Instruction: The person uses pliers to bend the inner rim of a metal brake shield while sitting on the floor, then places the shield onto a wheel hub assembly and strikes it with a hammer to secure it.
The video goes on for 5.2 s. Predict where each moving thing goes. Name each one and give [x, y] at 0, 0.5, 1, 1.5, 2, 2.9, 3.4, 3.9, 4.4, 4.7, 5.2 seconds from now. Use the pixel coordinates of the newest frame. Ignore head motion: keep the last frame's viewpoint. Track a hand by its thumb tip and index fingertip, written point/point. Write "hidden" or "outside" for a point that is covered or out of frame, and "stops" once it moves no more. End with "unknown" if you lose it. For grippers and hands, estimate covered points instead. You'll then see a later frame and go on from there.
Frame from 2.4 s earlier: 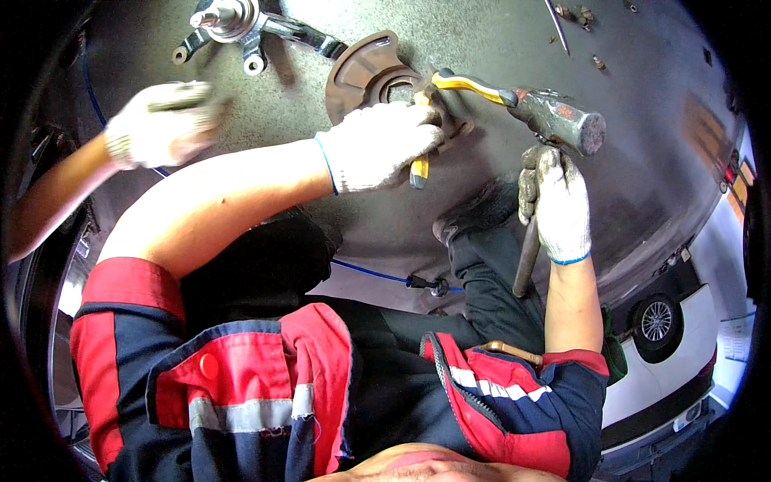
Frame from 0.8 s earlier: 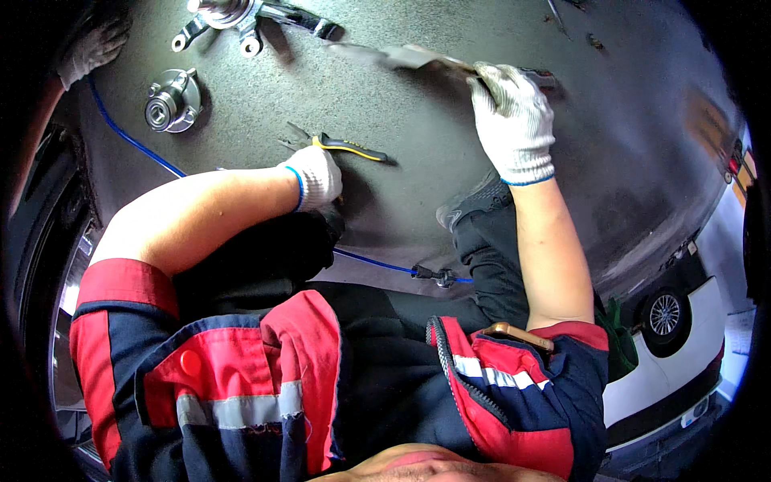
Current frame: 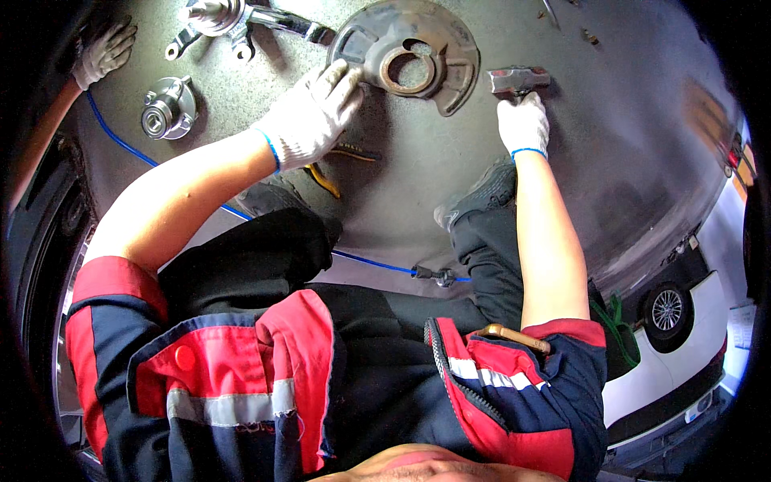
rusty round brake shield: [407, 55] [405, 54] [404, 53] [394, 50] [390, 50] [406, 57] [394, 54] [408, 57] [406, 57] [407, 53] [407, 50]
steel club hammer: [519, 87] [487, 82] [480, 76] [434, 65] [427, 64] [403, 102] [450, 68] [468, 97] [458, 106] [443, 121] [456, 103]
left hand: [337, 130]/[354, 95] [335, 110]/[348, 79] [330, 109]/[342, 85] [328, 105]/[354, 74] [322, 109]/[349, 79] [320, 101]/[348, 75] [317, 103]/[346, 73] [316, 111]/[335, 82] [317, 114]/[348, 78] [316, 116]/[338, 81] [330, 93]/[343, 78]
right hand: [510, 101]/[526, 96] [478, 101]/[493, 99] [450, 94]/[464, 93] [412, 90]/[423, 82] [415, 90]/[431, 78] [405, 126]/[422, 99] [424, 97]/[425, 71] [461, 107]/[473, 90] [451, 124]/[465, 98] [446, 135]/[458, 105] [461, 119]/[473, 96]

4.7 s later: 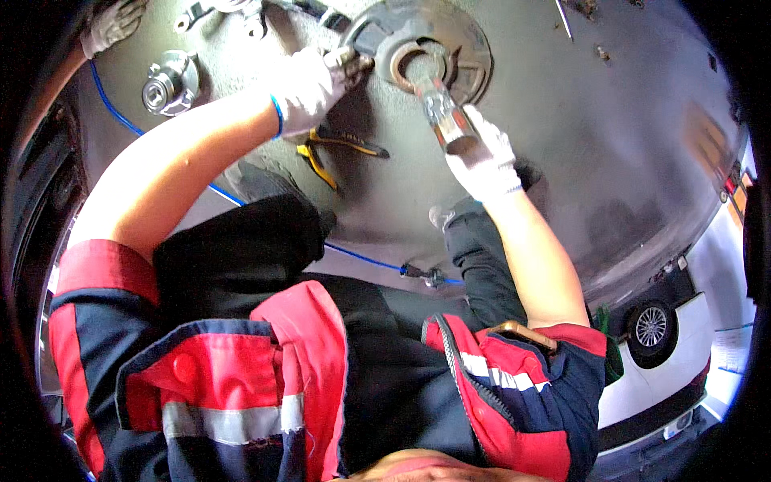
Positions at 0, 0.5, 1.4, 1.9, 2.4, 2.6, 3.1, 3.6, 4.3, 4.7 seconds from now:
rusty round brake shield: [418, 51] [419, 47] [433, 51] [474, 62] [432, 70] [431, 69] [431, 72] [432, 64] [427, 60] [440, 53]
steel club hammer: [448, 120] [462, 104] [529, 127] stops
left hand: [320, 105]/[345, 72] [336, 82]/[351, 69] [382, 32]/outside [396, 62]/[409, 40] [362, 92]/[384, 51] [384, 88]/[394, 31] [382, 82]/[392, 23] [357, 76]/[378, 40] [375, 80]/[360, 78] [383, 96]/[373, 90]
right hand: [449, 135]/[463, 107] [466, 121]/[479, 99] [484, 84]/[519, 78] [527, 96]/[540, 87] [452, 123]/[468, 99] [452, 113]/[487, 78] [448, 116]/[487, 78] [441, 120]/[471, 96] [467, 81]/[478, 91] [482, 74]/[474, 60]

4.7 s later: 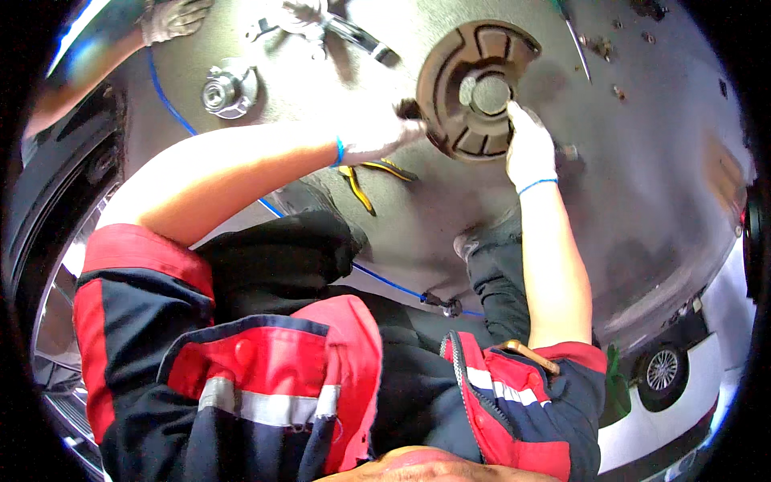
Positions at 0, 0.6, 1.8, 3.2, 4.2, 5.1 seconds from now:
rusty round brake shield: [473, 92] [474, 54] [482, 68] [364, 87] stops
steering knuckle with spindle: [306, 16] [292, 20] [380, 85] [359, 74] stops
left hand: [423, 127]/[413, 122] [276, 56]/[271, 43] [354, 56]/[350, 55] [309, 70]/[327, 67] [311, 86]/[326, 80] [308, 51]/[308, 49]
right hand: [511, 112]/[504, 99] [509, 59]/[512, 60] [512, 77]/[504, 77] [403, 67]/[418, 58] [411, 80]/[436, 74] [410, 83]/[442, 71]

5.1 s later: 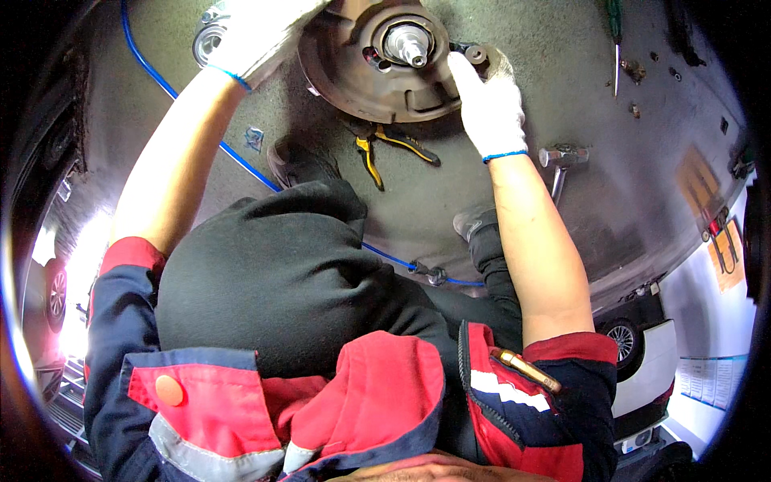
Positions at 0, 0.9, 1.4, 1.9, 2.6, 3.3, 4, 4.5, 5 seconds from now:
left hand: outside outside outside [335, 27]/[338, 20] [347, 47]/[345, 41] stops
right hand: [452, 61]/[483, 52] [457, 60]/[470, 47] [457, 56]/[468, 46] [452, 48]/[480, 30] [429, 26]/[438, 27] [427, 16]/[434, 27] [431, 13]/[436, 31] [431, 13]/[435, 25] [564, 158]/[579, 159]

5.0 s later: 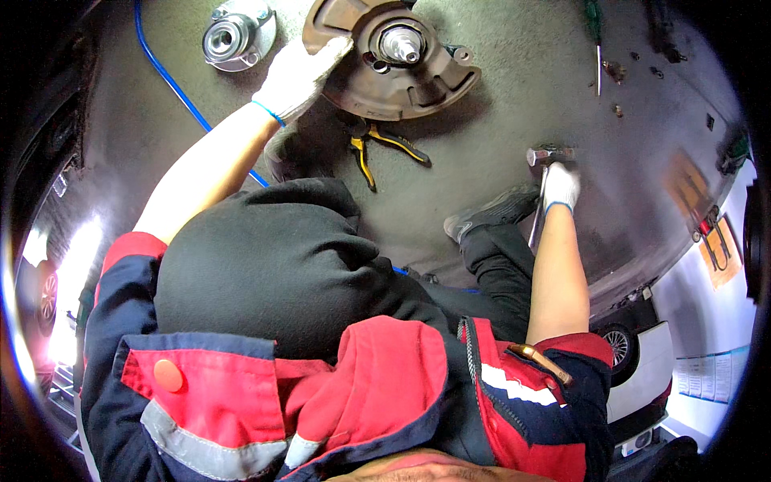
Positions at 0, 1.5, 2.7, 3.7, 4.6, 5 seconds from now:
steel club hammer: [551, 159] [511, 69] [496, 67] stops
left hand: [346, 48]/[339, 46] [343, 39]/[342, 30] [344, 32]/[345, 23] [347, 34]/[345, 26] [345, 32]/[345, 27] [341, 33]/[345, 22]
right hand: [550, 159]/[566, 160] [474, 82]/[488, 88] [461, 80]/[469, 77] stops

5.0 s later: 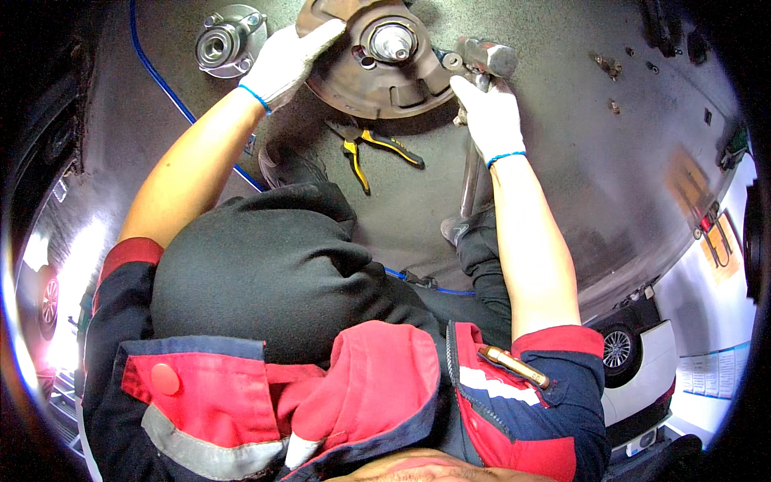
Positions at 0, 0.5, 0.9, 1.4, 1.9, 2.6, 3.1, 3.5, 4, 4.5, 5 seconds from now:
steel club hammer: [485, 65] [489, 67] [489, 66] [488, 66] [487, 66] [484, 66] [452, 45] [450, 42] [502, 61] [491, 69] [470, 52]
left hand: [334, 35]/[339, 25] [335, 28]/[341, 27] [338, 29]/[342, 26] [336, 33]/[337, 27] [342, 39]/[339, 32] [345, 47]/[344, 37] [347, 46]/[346, 40] [346, 48]/[345, 41] [345, 48]/[347, 40] [342, 44]/[343, 36] [342, 47]/[342, 36]
right hand: [453, 81]/[465, 82] [454, 81]/[459, 84] [453, 81]/[457, 88] [454, 81]/[457, 89] [454, 82]/[460, 98] [458, 80]/[468, 91] [427, 62]/[437, 55] [426, 69]/[441, 60] [467, 75]/[484, 76] [451, 93]/[475, 82] [445, 75]/[459, 60]

